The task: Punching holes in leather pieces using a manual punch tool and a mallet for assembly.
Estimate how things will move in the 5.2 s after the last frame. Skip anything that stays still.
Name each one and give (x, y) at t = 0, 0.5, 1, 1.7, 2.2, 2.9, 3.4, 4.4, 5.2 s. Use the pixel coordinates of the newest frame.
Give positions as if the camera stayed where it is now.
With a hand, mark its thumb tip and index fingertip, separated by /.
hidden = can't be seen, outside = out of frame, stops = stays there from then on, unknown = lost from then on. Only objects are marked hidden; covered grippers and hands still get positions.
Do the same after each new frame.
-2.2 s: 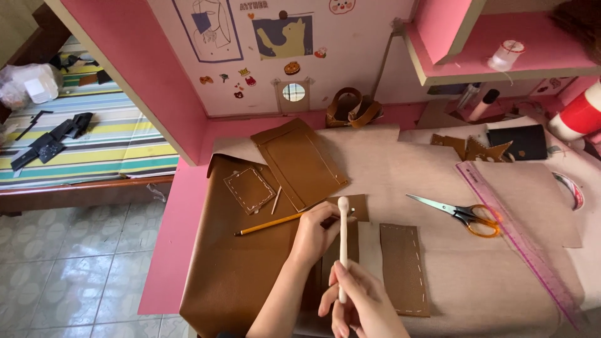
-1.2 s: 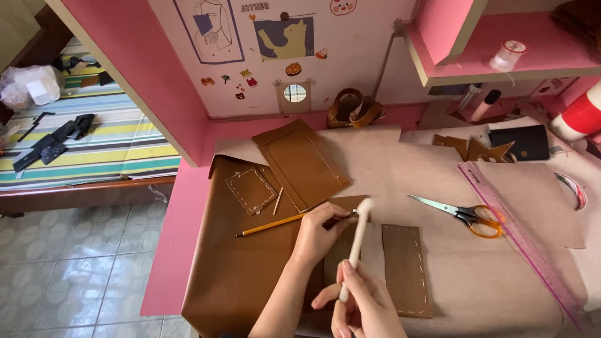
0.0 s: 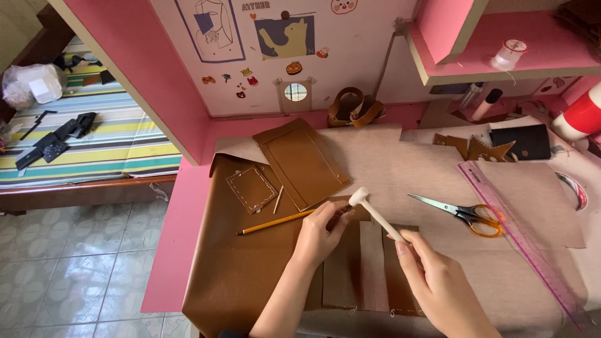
small wooden mallet: (385, 223) (381, 223) (358, 240) (337, 276) stops
metal hole punch: (342, 212) (339, 212) (334, 209) (330, 200) (336, 204) stops
left hand: (349, 215)/(349, 206) (349, 214)/(349, 208) (341, 211)/(343, 206) (329, 198)/(333, 201) (337, 203)/(340, 203) (338, 205)/(341, 204) stops
right hand: (398, 251)/(391, 245) (398, 250)/(396, 241) (373, 262)/(364, 258) (354, 284)/(357, 284) (353, 285)/(356, 283) (352, 284)/(353, 279) stops

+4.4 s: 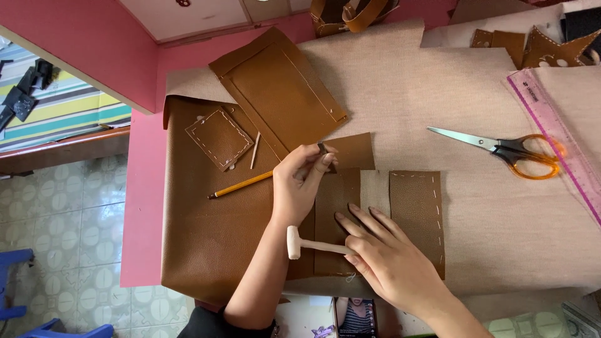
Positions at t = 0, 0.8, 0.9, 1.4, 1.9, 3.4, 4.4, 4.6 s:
small wooden mallet: (325, 247) (325, 245) (325, 245) (325, 246) (329, 245) (409, 169) (376, 184) (380, 175)
metal hole punch: (327, 156) (330, 156) (330, 157) (332, 159) (331, 158) (327, 164) (324, 169) (329, 164)
left hand: (328, 157)/(332, 155) (331, 161)/(329, 157) (331, 161)/(330, 157) (334, 162)/(333, 159) (333, 161)/(336, 157) (337, 166)/(340, 160) (335, 171)/(341, 167) (340, 167)/(341, 162)
right hand: (347, 257)/(348, 248) (346, 256)/(348, 247) (347, 256)/(348, 246) (347, 258)/(349, 249) (349, 258)/(348, 245) (414, 215)/(418, 189) (401, 220)/(398, 198) (400, 214)/(391, 194)

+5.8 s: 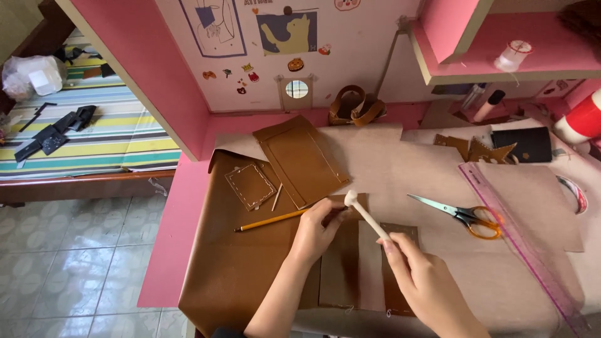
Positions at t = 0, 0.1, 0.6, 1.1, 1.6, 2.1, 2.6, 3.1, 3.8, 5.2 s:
small wooden mallet: (374, 224) (378, 222) (381, 220) (389, 221) (390, 216) (374, 220) (372, 220) (378, 221) (377, 224) (394, 214)
left hand: (346, 214)/(346, 211) (347, 215)/(347, 212) (347, 213)/(346, 209) (343, 211)/(347, 198) (344, 208)/(348, 205) stops
right hand: (388, 251)/(379, 247) (389, 251)/(379, 248) (394, 249)/(382, 242) (403, 249)/(389, 240) (404, 246)/(390, 232) (392, 246)/(381, 239) (389, 247)/(381, 244) (397, 248)/(383, 247) (396, 252)/(383, 247) (422, 252)/(412, 251)

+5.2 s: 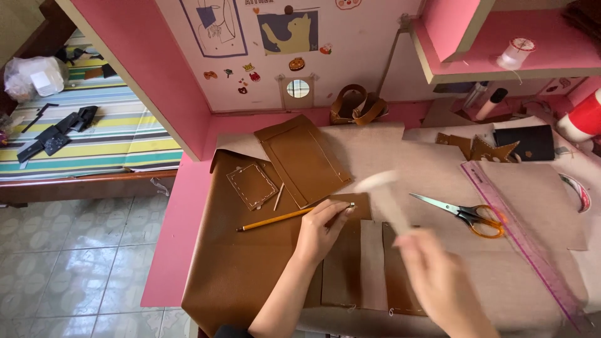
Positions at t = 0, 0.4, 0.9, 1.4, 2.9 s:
small wooden mallet: (395, 212) (566, 276) (534, 256) (510, 240) (398, 214)
right hand: (424, 250)/(414, 249) (531, 296)/(494, 269) (514, 288)/(518, 306) (474, 270)/(483, 287) (427, 258)/(420, 255)

